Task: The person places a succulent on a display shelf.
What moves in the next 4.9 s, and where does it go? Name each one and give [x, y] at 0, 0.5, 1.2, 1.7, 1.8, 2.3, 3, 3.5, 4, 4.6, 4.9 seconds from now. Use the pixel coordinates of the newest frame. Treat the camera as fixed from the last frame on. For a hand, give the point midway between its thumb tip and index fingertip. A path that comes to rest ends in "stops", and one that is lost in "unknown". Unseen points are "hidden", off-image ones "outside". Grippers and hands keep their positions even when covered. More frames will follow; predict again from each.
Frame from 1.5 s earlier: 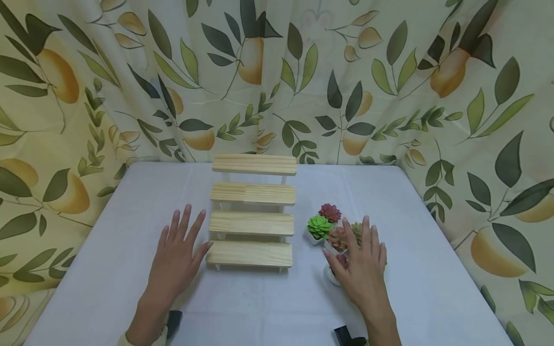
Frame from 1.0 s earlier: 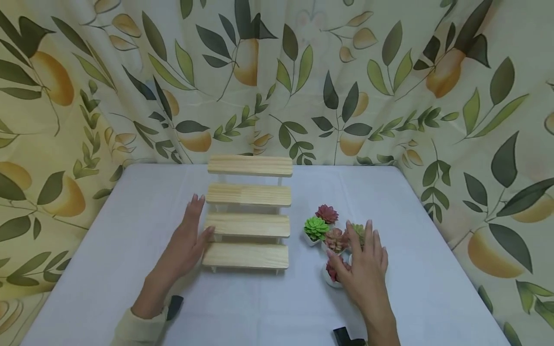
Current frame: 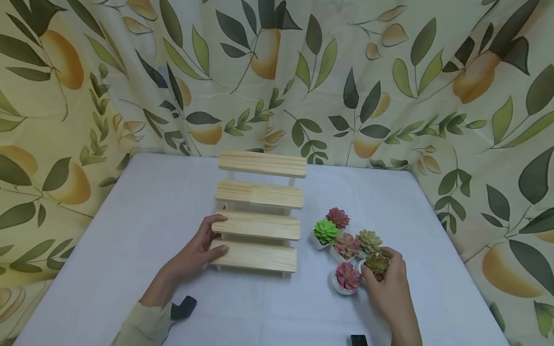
olive-brown succulent in round white pot: [375, 266] [375, 267] [374, 269] [375, 270] [375, 269] [383, 264] [391, 258] [389, 257] [367, 245] [328, 209] [307, 180]
left hand: [236, 233] [232, 242] [237, 251] stops
right hand: [384, 255] [385, 258] [379, 263] [379, 265] [380, 265] [392, 259] [399, 254] [397, 253] [374, 242] [337, 208] [316, 179]

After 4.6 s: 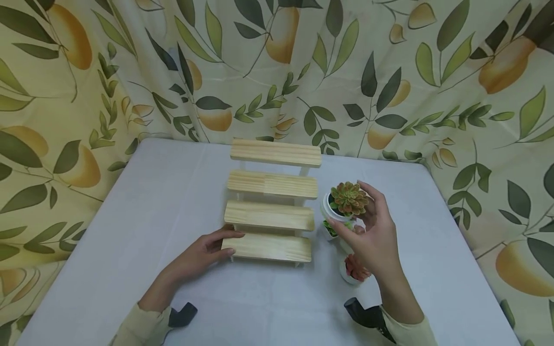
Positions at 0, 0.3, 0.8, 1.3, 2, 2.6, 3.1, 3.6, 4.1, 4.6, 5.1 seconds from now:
olive-brown succulent in round white pot: [345, 202] [323, 172] [283, 144] [260, 139] [255, 136] stops
right hand: [353, 201] [333, 171] [293, 144] [270, 139] [265, 137] [268, 137] [287, 140] [324, 163] [358, 181] [389, 197] [402, 216]

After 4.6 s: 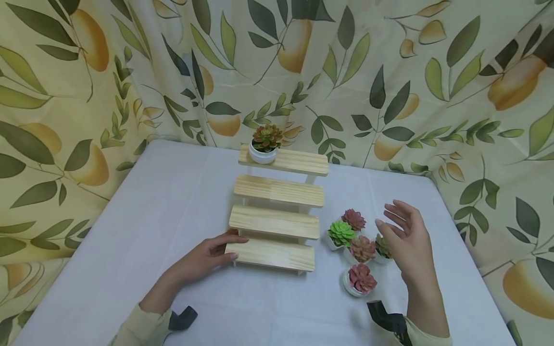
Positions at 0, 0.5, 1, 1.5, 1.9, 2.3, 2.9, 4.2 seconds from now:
pale green succulent in round white pot: [383, 249] [383, 249] [383, 249] [389, 248] [389, 247] [391, 248] [392, 246] [390, 234]
right hand: [396, 208] [408, 228] [400, 236] [397, 242] [395, 242] [395, 243] [395, 241] [391, 227]

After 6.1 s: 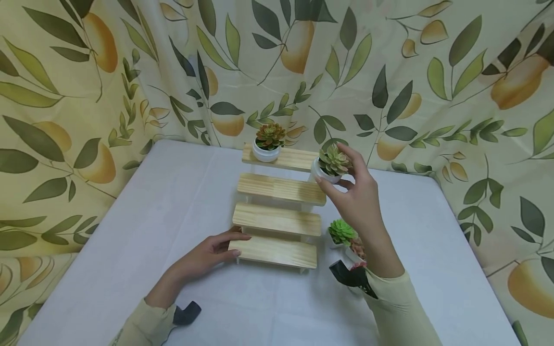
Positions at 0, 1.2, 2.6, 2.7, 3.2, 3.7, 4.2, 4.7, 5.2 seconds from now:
pale green succulent in round white pot: [330, 164] [315, 150] stops
right hand: [337, 161] [319, 145] [341, 163] [344, 167] [362, 191] [371, 217] [368, 237] [370, 239] [369, 241]

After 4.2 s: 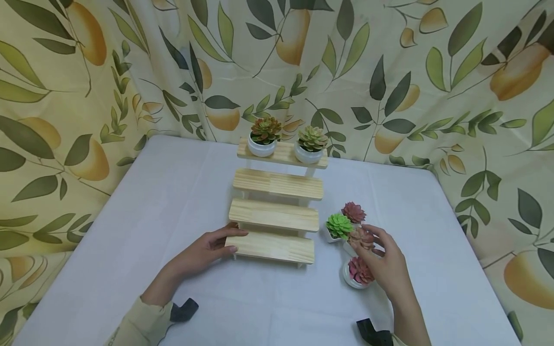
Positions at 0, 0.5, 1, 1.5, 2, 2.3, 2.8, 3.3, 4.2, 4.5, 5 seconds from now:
dusty pink succulent in angular white pot: [359, 241] [360, 241] [360, 242] [360, 243] [361, 243] [368, 239] [372, 234] [367, 233] [327, 212] [308, 202] [287, 191]
right hand: [366, 232] [368, 234] [367, 236] [368, 239] [370, 239] [376, 235] [380, 231] [375, 230] [335, 210] [318, 199] [295, 188]

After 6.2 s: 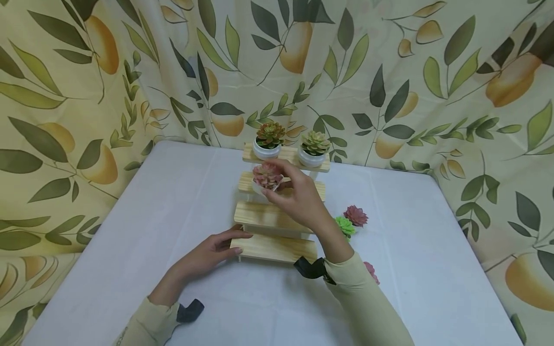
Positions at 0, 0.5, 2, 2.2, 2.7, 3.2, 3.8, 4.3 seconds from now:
right hand: [273, 176] [272, 171] [303, 188] [321, 194] [354, 214] [356, 225] [349, 230] [346, 231]

